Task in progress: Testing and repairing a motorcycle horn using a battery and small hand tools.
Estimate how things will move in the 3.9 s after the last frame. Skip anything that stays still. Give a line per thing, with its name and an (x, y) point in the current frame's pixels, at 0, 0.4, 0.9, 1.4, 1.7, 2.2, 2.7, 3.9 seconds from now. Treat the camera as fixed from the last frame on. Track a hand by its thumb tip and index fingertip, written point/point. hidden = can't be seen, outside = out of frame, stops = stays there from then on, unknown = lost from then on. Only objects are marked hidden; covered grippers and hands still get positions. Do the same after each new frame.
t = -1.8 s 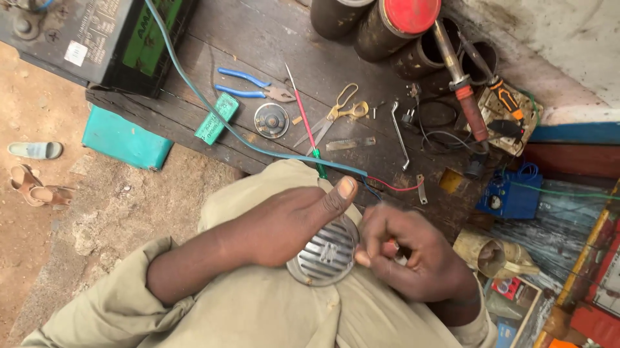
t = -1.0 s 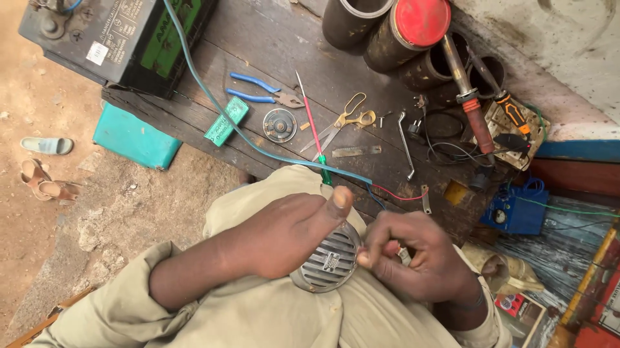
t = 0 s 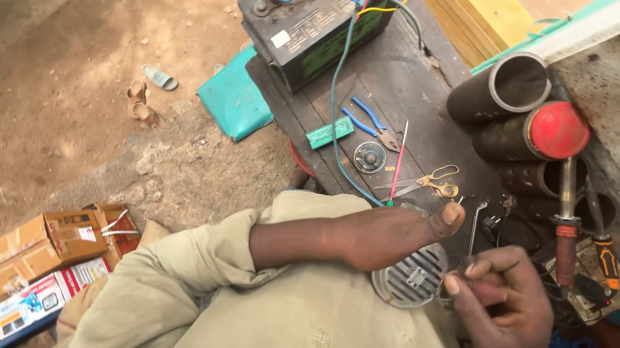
round silver motorcycle horn: (411, 273) (408, 255) (395, 261) (385, 273) (380, 271) (387, 273) (382, 272) (411, 167)
folded reddish sandpaper: (487, 293) (486, 275) (474, 276) (472, 285) (467, 281) (468, 261) (449, 284) (475, 238)
left hand: (448, 226)/(432, 241) (438, 202)/(421, 235) (438, 216)/(428, 239) (439, 233)/(385, 260) (424, 221)/(421, 259) (436, 231)/(415, 259) (435, 233)/(391, 260) (392, 112)/(450, 138)
right hand: (455, 278)/(474, 272) (456, 267)/(476, 259) (440, 265)/(461, 253) (430, 272)/(448, 272) (429, 265)/(448, 276) (428, 260)/(450, 274) (431, 283)/(445, 292) (464, 230)/(469, 222)

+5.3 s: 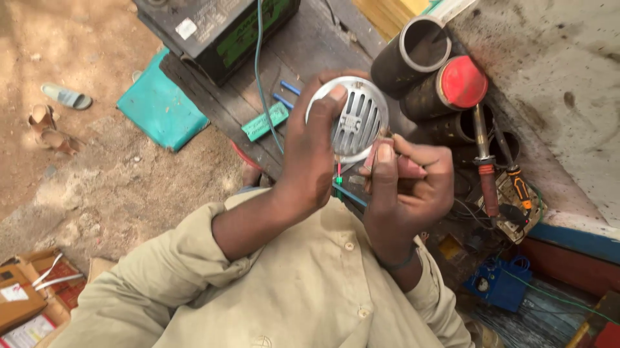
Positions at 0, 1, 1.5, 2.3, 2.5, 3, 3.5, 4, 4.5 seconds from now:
round silver motorcycle horn: (349, 120) (377, 147) (377, 152) (382, 171) (384, 169) (380, 172) (382, 168) (379, 176) (378, 165)
folded reddish sandpaper: (399, 164) (436, 164) (432, 187) (436, 220) (437, 221) (438, 221) (435, 220) (437, 219) (431, 220)
left hand: (332, 90)/(361, 82) (356, 125)/(386, 113) (357, 126)/(387, 116) (369, 140)/(394, 132) (373, 141)/(398, 131) (369, 134)/(397, 133) (371, 130)/(399, 127) (369, 142)/(398, 139) (369, 132)/(401, 127)
right hand: (389, 145)/(400, 144) (435, 150)/(437, 158) (432, 155)/(434, 168) (424, 189)/(436, 198) (424, 194)/(432, 201) (432, 189)/(449, 198) (428, 193)/(439, 198) (426, 190)/(437, 199) (423, 187)/(435, 195)

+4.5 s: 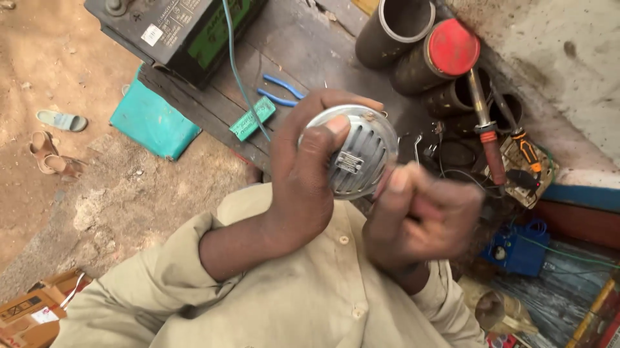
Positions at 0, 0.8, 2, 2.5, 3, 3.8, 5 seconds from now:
round silver motorcycle horn: (352, 154) (356, 146) (370, 144) (366, 152) (377, 155) (377, 152) (383, 181)
folded reddish sandpaper: (418, 202) (425, 190) (431, 200) (457, 199) (470, 180) (433, 209) (416, 186)
left hand: (335, 120)/(371, 109) (322, 109)/(361, 100) (340, 111)/(381, 105) (343, 111)/(383, 108) (355, 119)/(394, 119) (356, 118)/(393, 120) (359, 145)/(403, 134)
right hand: (406, 169)/(421, 175) (396, 166)/(414, 174) (427, 177)/(439, 175) (442, 164)/(449, 174) (449, 152)/(456, 167) (422, 184)/(435, 194) (429, 180)/(425, 180)

